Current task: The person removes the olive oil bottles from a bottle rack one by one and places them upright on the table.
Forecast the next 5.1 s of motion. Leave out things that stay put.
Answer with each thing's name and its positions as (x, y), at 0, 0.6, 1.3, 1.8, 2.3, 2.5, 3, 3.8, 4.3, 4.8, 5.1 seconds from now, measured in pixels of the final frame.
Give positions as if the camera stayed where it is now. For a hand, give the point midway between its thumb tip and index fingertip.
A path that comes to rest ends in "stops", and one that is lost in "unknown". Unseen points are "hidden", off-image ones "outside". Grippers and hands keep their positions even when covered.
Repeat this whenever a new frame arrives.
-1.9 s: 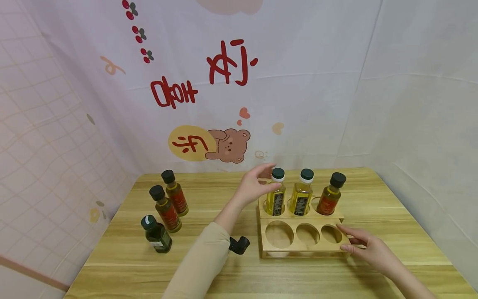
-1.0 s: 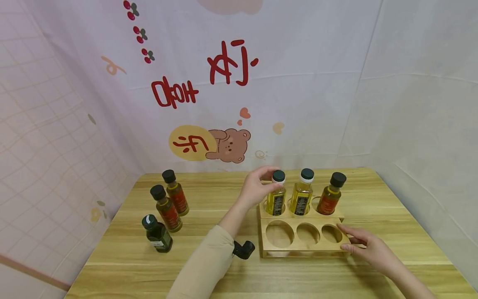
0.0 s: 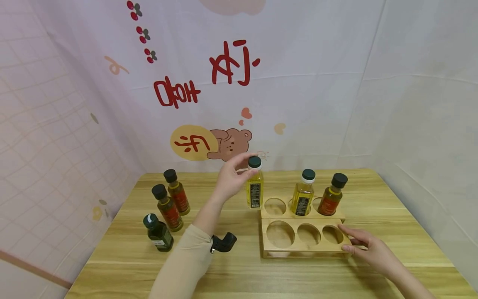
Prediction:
yellow olive oil bottle with black label: (255, 184) (225, 189) (211, 189) (208, 189) stops
left hand: (259, 163) (227, 169) (211, 169) (207, 170) (205, 170) (204, 170) (197, 167) (214, 168) (241, 183) (269, 188) (286, 188)

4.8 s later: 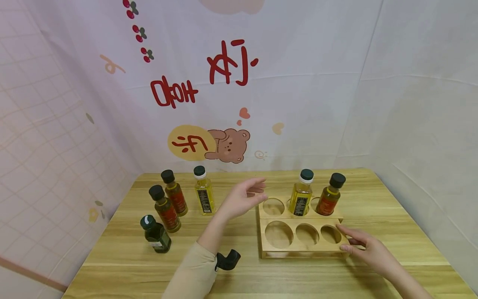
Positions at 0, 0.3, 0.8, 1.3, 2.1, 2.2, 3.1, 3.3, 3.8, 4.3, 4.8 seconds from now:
yellow olive oil bottle with black label: (302, 194) (302, 194) (302, 194) (302, 194) (302, 196) (301, 197) (294, 192) (286, 194) (261, 199) (230, 200) (215, 207)
left hand: (268, 188) (285, 188) (299, 180) (308, 176) (310, 178) (310, 179) (302, 169) (293, 172) (264, 176) (230, 178) (212, 185)

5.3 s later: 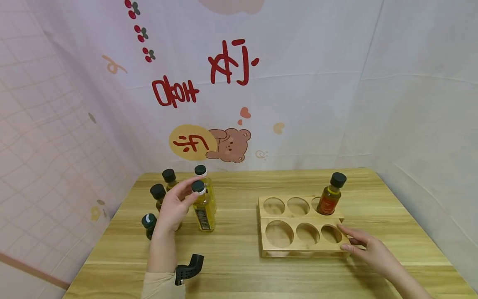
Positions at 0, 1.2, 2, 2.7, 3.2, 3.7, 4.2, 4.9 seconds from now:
left hand: (200, 187) (193, 188) (182, 191) (205, 190) (247, 197) (277, 205) (306, 203) (330, 190)

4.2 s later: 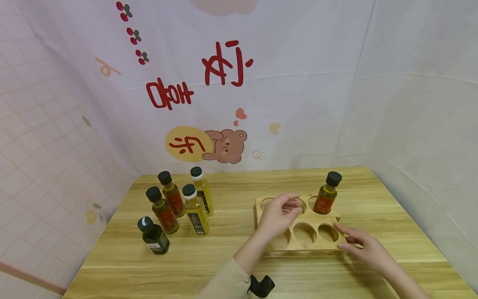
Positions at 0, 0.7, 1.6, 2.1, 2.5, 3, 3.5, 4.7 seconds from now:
olive oil bottle with red label: (326, 194) (326, 194) (326, 195) (326, 196) (323, 196) (314, 188) (294, 198) (233, 215)
left hand: (303, 203) (326, 189) (336, 182) (336, 183) (331, 183) (320, 170) (297, 177) (233, 198)

